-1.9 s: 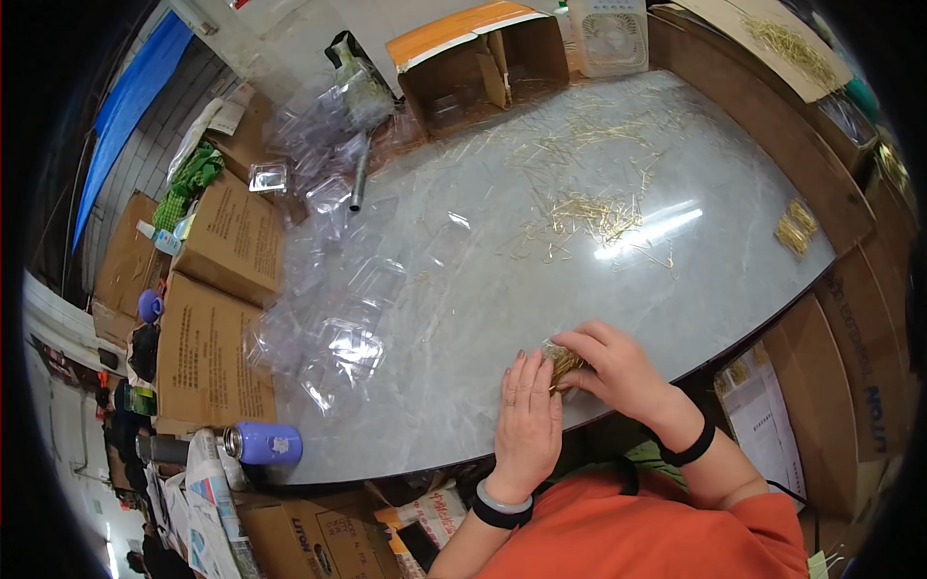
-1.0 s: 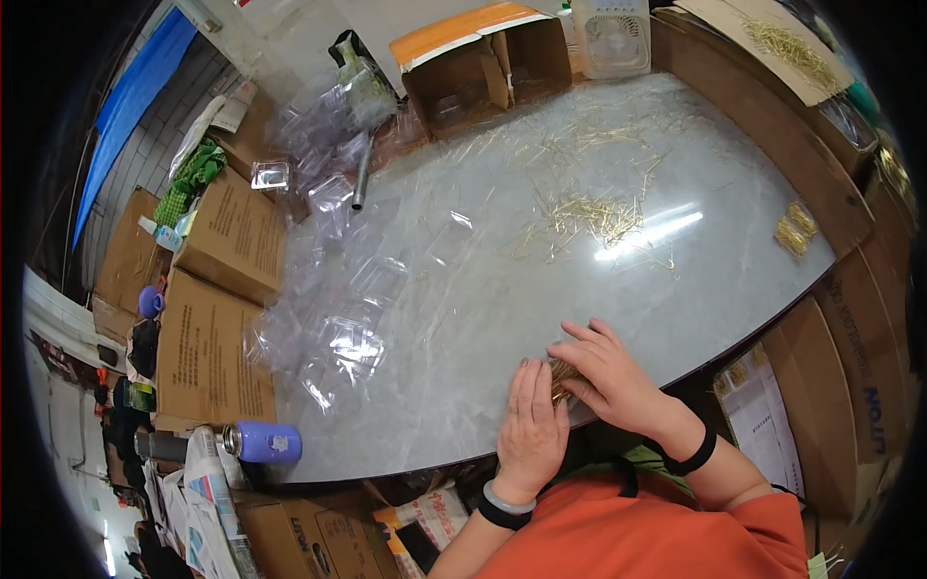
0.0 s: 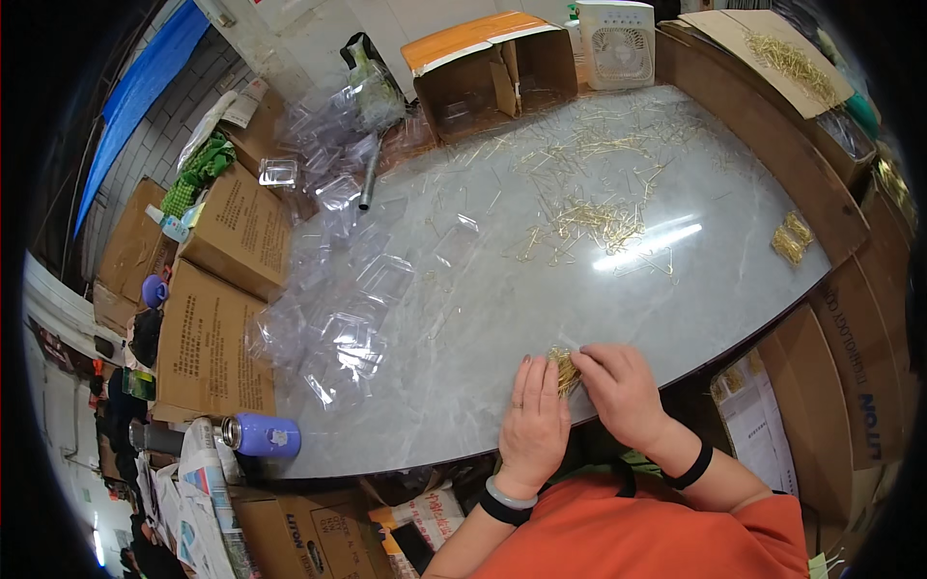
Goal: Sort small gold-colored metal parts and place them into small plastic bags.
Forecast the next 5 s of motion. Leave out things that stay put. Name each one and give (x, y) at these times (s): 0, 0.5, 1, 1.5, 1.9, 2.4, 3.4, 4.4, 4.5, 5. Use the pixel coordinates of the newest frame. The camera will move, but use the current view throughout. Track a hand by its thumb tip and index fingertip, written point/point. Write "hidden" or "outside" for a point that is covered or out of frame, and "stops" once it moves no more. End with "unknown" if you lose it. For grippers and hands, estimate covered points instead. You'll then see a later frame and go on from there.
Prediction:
clear plastic box filled with gold pins: (562, 371) (556, 376) (564, 377) (573, 365) (581, 362) (579, 368) (576, 370) (587, 361) (588, 355) (580, 359)
left hand: (561, 399)/(552, 361) (556, 405)/(532, 358) (528, 414)/(506, 367) (571, 406)/(556, 370) (556, 406)/(526, 364) (554, 401)/(528, 362) (569, 391)/(554, 358) (580, 387)/(573, 347) stops
right hand: (586, 385)/(578, 352) (564, 417)/(556, 361) (560, 394)/(559, 348) (566, 389)/(567, 342) (574, 383)/(575, 338) (571, 391)/(574, 347) (574, 395)/(580, 343) (586, 398)/(600, 329) (601, 400)/(618, 334) (604, 365)/(602, 338)

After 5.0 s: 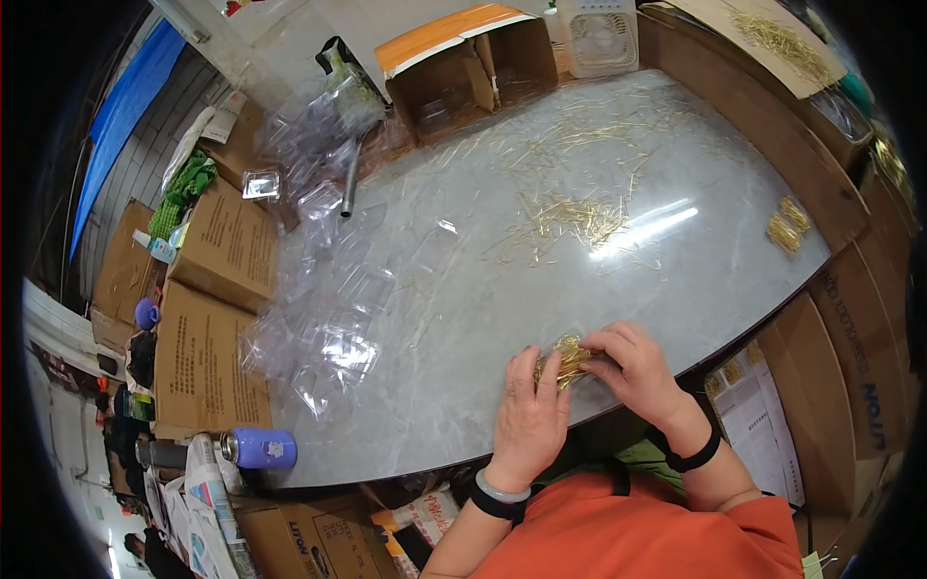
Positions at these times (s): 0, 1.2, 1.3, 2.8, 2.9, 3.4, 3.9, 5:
clear plastic box filled with gold pins: (563, 363) (562, 372) (562, 371) (563, 374) (556, 376) (577, 367) (585, 364) (678, 318)
left hand: (562, 391)/(552, 353) (562, 393)/(543, 345) (562, 393)/(543, 345) (565, 403)/(537, 346) (560, 410)/(527, 346) (568, 402)/(552, 357) (582, 404)/(552, 349) (590, 400)/(556, 343)
right hand: (589, 368)/(585, 340) (568, 385)/(562, 345) (569, 384)/(562, 344) (562, 404)/(562, 352) (555, 401)/(556, 350) (575, 387)/(578, 339) (581, 386)/(587, 335) (664, 338)/(693, 294)

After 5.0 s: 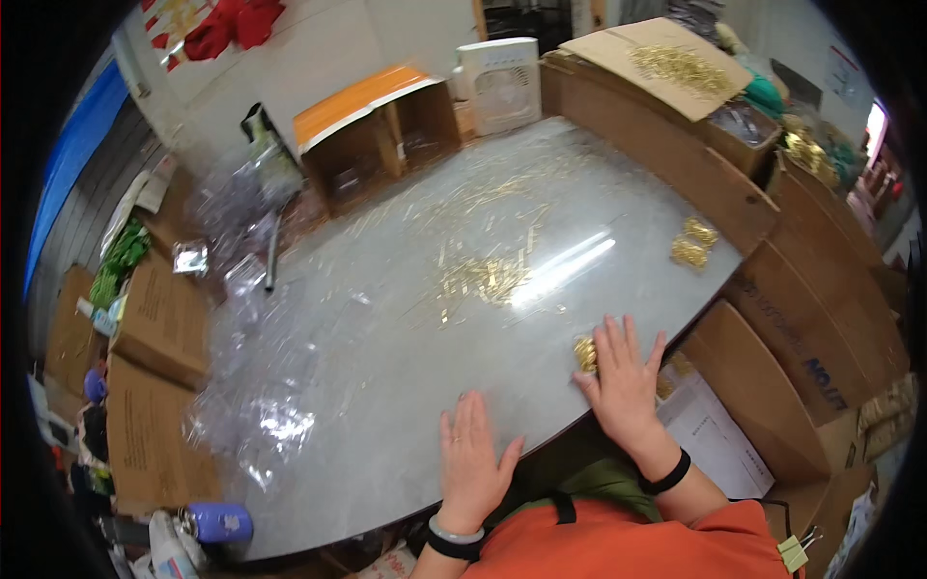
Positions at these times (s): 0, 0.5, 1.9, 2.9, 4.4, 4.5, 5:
clear plastic box filled with gold pins: (592, 353) (672, 273) stops
bunch of gold pins: (485, 279) (485, 279) (493, 341) (473, 405) (465, 435) (472, 426) (466, 425)
left hand: (519, 442)/(476, 395) (519, 441)/(481, 397) (484, 444)/(448, 401) (479, 449)/(442, 399) (491, 440)/(459, 398) (491, 440)/(466, 399) (491, 432)/(447, 393)
right hand: (583, 373)/(604, 328) (651, 283)/(683, 255) (492, 384)/(489, 354) (487, 424)/(477, 403) (496, 425)/(474, 407) (501, 408)/(475, 393) (483, 391)/(475, 377)

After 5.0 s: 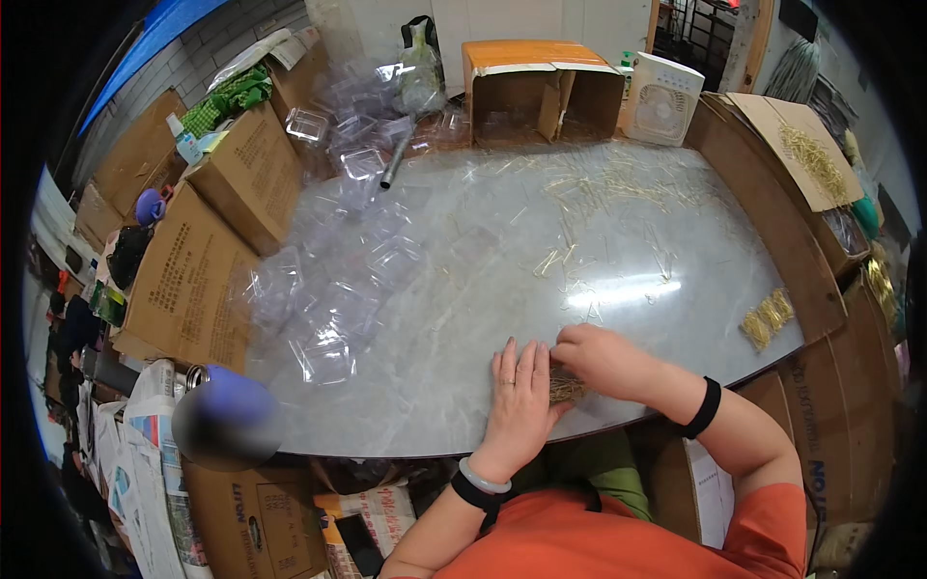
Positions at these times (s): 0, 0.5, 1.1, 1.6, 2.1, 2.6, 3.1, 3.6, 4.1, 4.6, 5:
bunch of gold pins: (562, 382) (575, 385) (567, 386) (579, 387) (569, 392) (564, 390) (538, 405) (538, 392) (547, 398) (550, 396) (564, 393)
left hand: (563, 401)/(546, 348) (564, 406)/(561, 361) (562, 401)/(541, 345) (567, 408)/(566, 358) (563, 410)/(566, 362) (550, 410)/(558, 356) (530, 426)/(521, 353) (537, 406)/(530, 370) (531, 416)/(529, 371) (527, 400)/(526, 378) (543, 412)/(539, 361)
right hand: (571, 360)/(568, 344) (586, 321)/(586, 308) (581, 369)/(557, 360) (580, 424)/(602, 366) (595, 398)/(589, 358) (559, 411)/(578, 349) (557, 425)/(550, 379) (554, 414)/(548, 375) (559, 417)/(554, 381) (556, 417)/(555, 374) (564, 423)/(565, 358)

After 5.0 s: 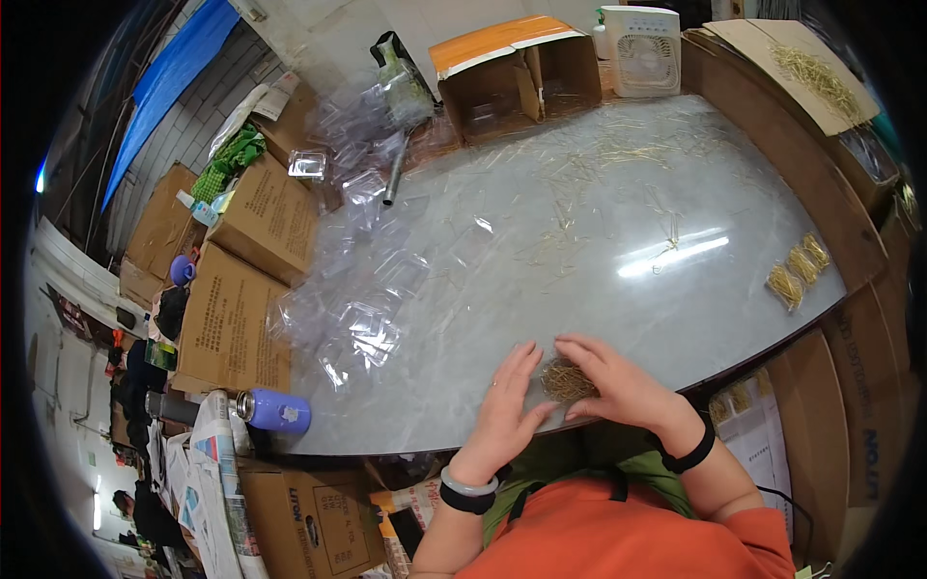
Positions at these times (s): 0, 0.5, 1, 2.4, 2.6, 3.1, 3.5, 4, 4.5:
bunch of gold pins: (566, 381) (581, 382) (585, 378) (562, 385) (560, 385) (561, 386) (558, 384) (564, 374) (564, 375)
clear plastic box tray: hidden hidden hidden (346, 364) (364, 354) (416, 325) (397, 330) (442, 405) (475, 422)
clear plastic box lid: hidden hidden hidden (346, 364) (364, 353) (416, 325) (397, 327) (443, 400) (475, 418)
left hand: (551, 401)/(539, 351) (576, 400)/(573, 359) (576, 398)/(573, 354) (523, 400)/(503, 340) (403, 355)/(350, 305) (458, 347)/(420, 288) (418, 344)/(386, 299) (439, 406)/(436, 369) (442, 406)/(468, 379)
right hand: (573, 411)/(561, 346) (591, 397)/(592, 350) (597, 380)/(583, 328) (588, 390)/(576, 370) (588, 389)/(576, 369) (588, 391)/(574, 368) (587, 391)/(575, 369) (586, 378)/(584, 356) (589, 372)/(586, 358)

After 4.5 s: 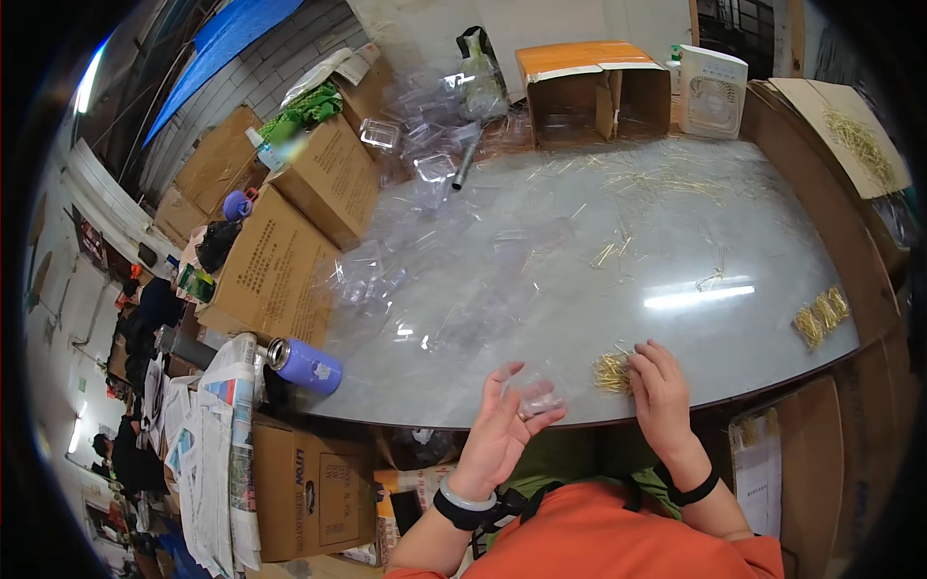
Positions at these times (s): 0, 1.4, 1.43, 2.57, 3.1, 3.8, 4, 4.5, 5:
bunch of gold pins: (613, 372) (624, 372) (624, 372) (594, 390) (574, 456) (596, 405) (605, 397) stops
clear plastic box tray: (536, 398) (611, 430) (632, 425) (590, 448) (575, 456) (598, 402) (608, 394) (607, 386) (614, 389)
clear plastic box lid: (536, 394) (563, 423) (546, 416) (506, 356) stops
left hand: (500, 381)/(523, 362) (542, 418)/(542, 407) (527, 411)/(527, 400) (568, 456)/(573, 430) (568, 467)/(574, 428) (600, 421)/(583, 362) (609, 423)/(595, 368) (600, 411)/(593, 373) (601, 412)/(592, 373)
right hand: (633, 374)/(633, 360) (616, 426)/(619, 421) (627, 422)/(630, 416) (614, 408)/(601, 376) (596, 466)/(583, 443) (609, 408)/(602, 396) (610, 410)/(614, 382) (618, 412)/(626, 371) (638, 375)/(636, 371)

